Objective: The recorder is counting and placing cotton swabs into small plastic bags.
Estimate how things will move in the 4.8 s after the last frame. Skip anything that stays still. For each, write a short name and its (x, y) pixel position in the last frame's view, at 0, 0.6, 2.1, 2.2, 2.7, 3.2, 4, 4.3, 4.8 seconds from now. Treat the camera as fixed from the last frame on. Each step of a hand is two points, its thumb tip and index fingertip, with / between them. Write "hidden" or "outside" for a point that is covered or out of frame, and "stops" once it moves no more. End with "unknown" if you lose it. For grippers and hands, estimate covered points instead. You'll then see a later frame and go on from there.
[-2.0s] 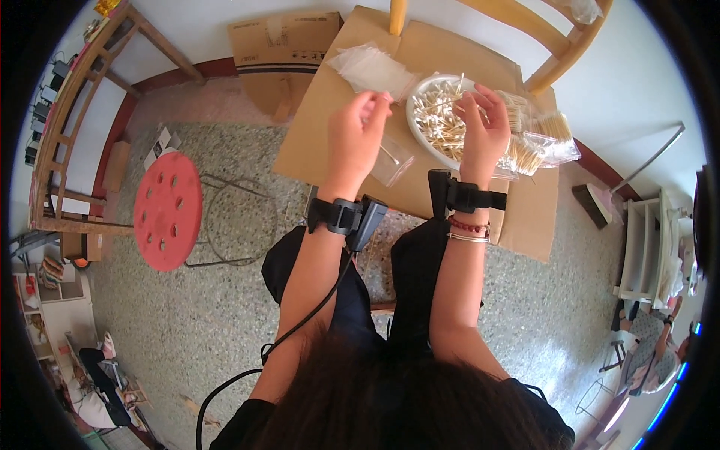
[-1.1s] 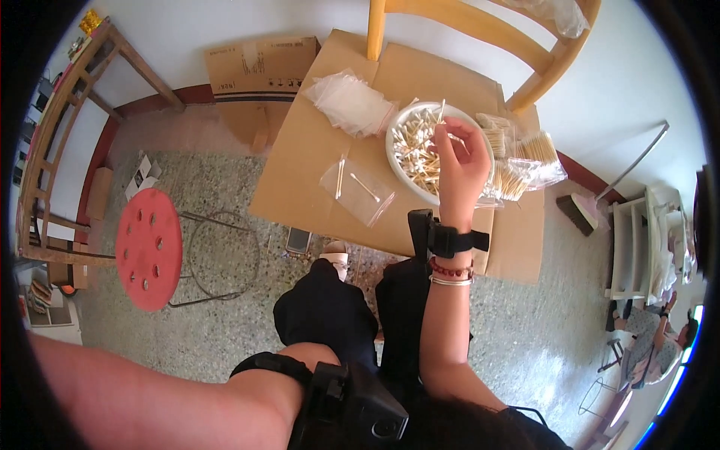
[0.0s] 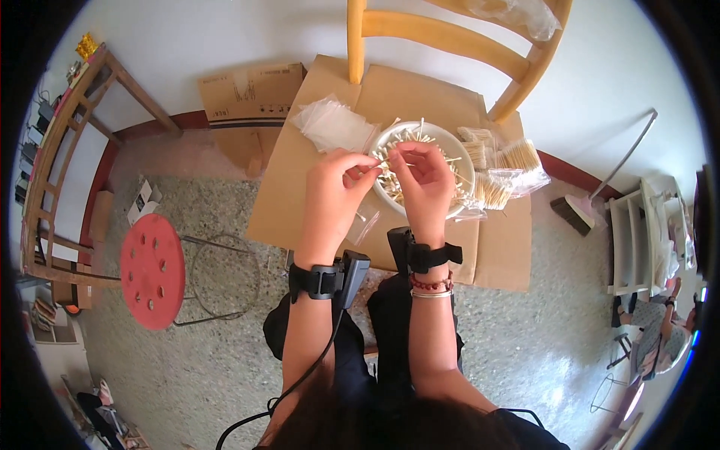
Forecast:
small clear zip bag: (361, 224) (361, 224) (347, 179) (349, 179) (348, 185) (358, 152) (328, 195) (348, 228) (350, 224)
cotton swab: (384, 163) (366, 151) (386, 155) (366, 163) (347, 166) hidden hidden hidden hidden
small bunch of cotton swabs: hidden hidden hidden hidden (346, 202) (329, 185) (342, 203) (345, 208) (350, 206)
left hand: (377, 173)/(375, 163) (360, 155)/(357, 149) (331, 177)/(333, 170) (331, 173)/(334, 166) (335, 172)/(335, 164) (324, 162)/(320, 156) (292, 191)/(301, 185) (324, 208)/(324, 205) (335, 209)/(328, 196)
right hand: (396, 155)/(402, 146) (377, 159)/(385, 145) (403, 147)/(410, 135) (395, 150)/(402, 141) (364, 165)/(368, 155) (387, 152)/(389, 136) (374, 193)/(358, 185) (402, 185)/(389, 171) (406, 172)/(402, 163)

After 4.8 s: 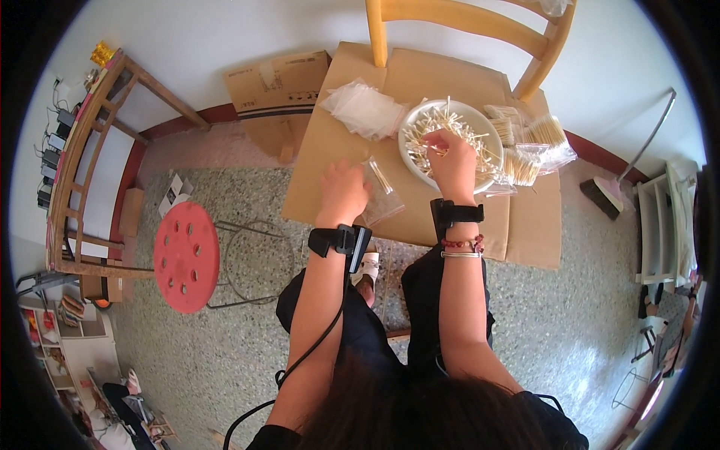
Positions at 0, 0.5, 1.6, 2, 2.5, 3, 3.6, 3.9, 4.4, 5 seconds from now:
small clear zip bag: (380, 195) (380, 195) (380, 195) (380, 195) (373, 187) (384, 158) stops
cotton swab: (433, 148) (443, 119) (391, 130) (380, 127) (393, 124) (414, 124) (388, 139) (384, 142) (379, 141) hidden
left hand: (366, 188)/(359, 176) (376, 171)/(370, 157) (391, 137)/(388, 134) (381, 131)/(382, 127) (382, 206)/(377, 206) (373, 157)/(375, 155) (374, 147)/(376, 143) (376, 146)/(377, 141) (374, 145)/(374, 135) (376, 146)/(378, 134)
right hand: (434, 149)/(429, 140) (446, 136)/(443, 124) (396, 137)/(396, 124) (404, 132)/(402, 128) (414, 128)/(412, 125) (416, 128)/(417, 118) (400, 135)/(405, 127) (396, 142)/(399, 137) (393, 147)/(394, 140) (396, 152)/(390, 136)

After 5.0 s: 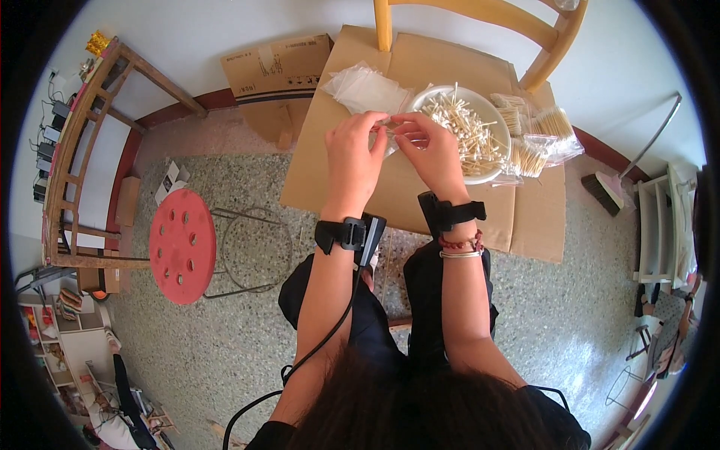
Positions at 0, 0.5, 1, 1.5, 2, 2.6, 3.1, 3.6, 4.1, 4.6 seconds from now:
small clear zip bag: (389, 138) (389, 137) (370, 182) (366, 172) (375, 184) (375, 184) (375, 184) (367, 172) (369, 160) (378, 139)
cotton swab: hidden hidden hidden hidden (421, 105) (404, 123) (383, 112) (388, 106) (399, 106) (394, 127)
left hand: (383, 130)/(385, 118) (383, 130)/(384, 116) (381, 200)/(378, 188) (385, 192)/(375, 176) (405, 136)/(397, 125) (401, 131)/(395, 128) (386, 117)/(387, 109) (370, 163)/(364, 155) (353, 178)/(354, 178) (362, 136)/(362, 127)
right hand: (403, 137)/(397, 120) (408, 134)/(402, 115) (438, 139)/(432, 120) (435, 140)/(426, 126) (451, 110)/(457, 96) (416, 120)/(424, 97) (410, 117)/(409, 109) (413, 116)/(413, 116) (422, 113)/(423, 112) (412, 115)/(409, 107)

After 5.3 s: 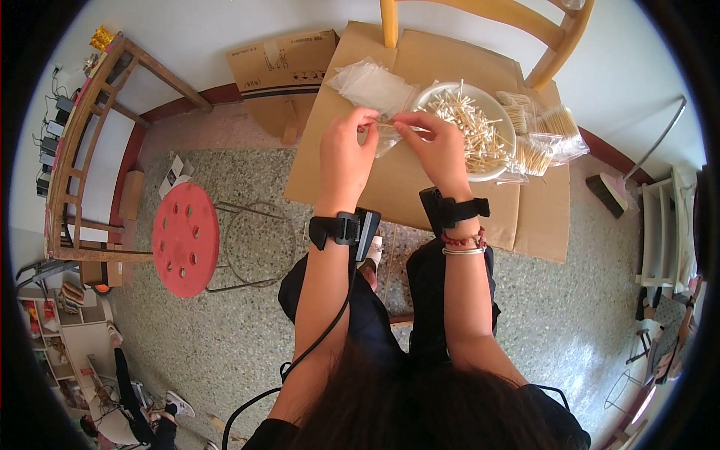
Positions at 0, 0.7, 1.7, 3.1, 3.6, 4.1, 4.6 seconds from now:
small clear zip bag: (385, 137) (386, 137) (377, 159) (377, 159) (377, 159) (372, 152) (380, 129)
cotton swab: hidden hidden hidden (388, 107) (386, 109) (399, 101) (399, 119)
left hand: (374, 126)/(373, 114) (374, 126)/(374, 113) (388, 196)/(376, 176) (394, 110)/(392, 107) (390, 115)/(387, 108) (361, 174)/(364, 173) (363, 128)/(363, 117)
right hand: (402, 126)/(400, 118) (406, 128)/(403, 118) (445, 123)/(445, 108) (413, 113)/(411, 105) (415, 113)/(414, 111) (428, 108)/(426, 107) (422, 110)/(421, 105)

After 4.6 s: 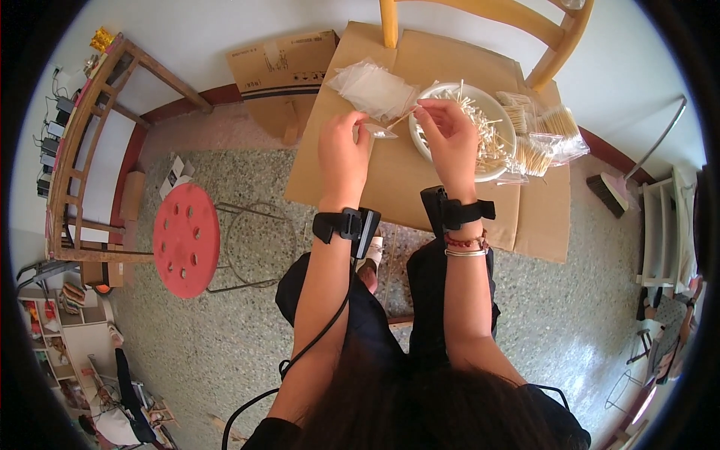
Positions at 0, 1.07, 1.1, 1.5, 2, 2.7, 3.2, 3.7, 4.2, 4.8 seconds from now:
small clear zip bag: (380, 129) (383, 126) (382, 127) (369, 166) (381, 173) (381, 173) (381, 173) (381, 173) (381, 173) (367, 151)
cotton swab: hidden hidden hidden hidden (446, 99) (415, 114) (397, 123) (381, 109) (383, 103) (400, 108)
left hand: (364, 128)/(363, 118) (369, 121)/(367, 109) (369, 121)/(367, 109) (381, 184)/(373, 164) (378, 188)/(367, 174) (411, 136)/(404, 124) (396, 129)/(390, 120) (381, 113)/(379, 108) (382, 122)/(375, 109) (349, 173)/(352, 171)
right hand: (422, 111)/(422, 106) (414, 124)/(407, 115) (418, 124)/(411, 114) (433, 135)/(428, 124) (453, 113)/(450, 98) (443, 111)/(458, 89) (417, 113)/(437, 85) (402, 119)/(407, 111) (408, 113)/(408, 109) (423, 111)/(421, 104)

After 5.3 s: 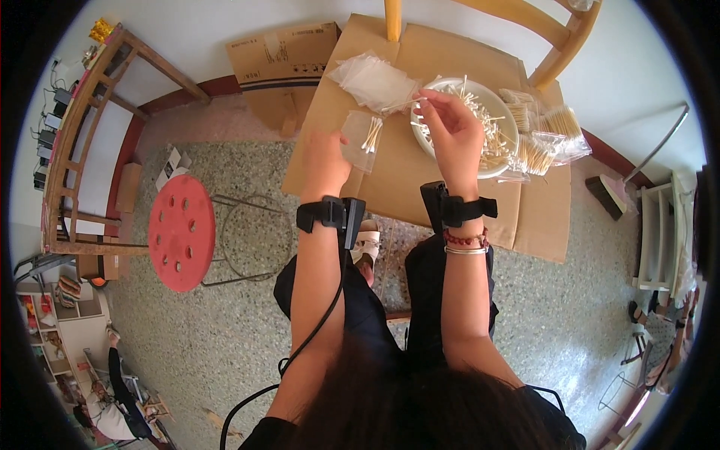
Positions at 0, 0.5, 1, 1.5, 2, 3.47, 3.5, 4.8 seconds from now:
small clear zip bag: (361, 139) (358, 130) (374, 121) (381, 124) (376, 125) (379, 120) (379, 120) (382, 145)
cotton swab: (406, 102) (397, 108) (386, 112) (383, 110) hidden hidden hidden hidden
left hand: (344, 154)/(340, 140) (337, 135)/(338, 131) (360, 111)/(361, 101) (366, 112)/(367, 102) (365, 112)/(365, 101) (368, 111)/(370, 101) (368, 110)/(370, 101) (379, 136)/(368, 129)
right hand: (426, 106)/(423, 95) (420, 105)/(417, 95) (406, 113)/(401, 101) (399, 116)/(396, 102) (391, 126)/(391, 107) (387, 121)/(391, 93) (388, 119)/(393, 90) (433, 95)/(436, 93)

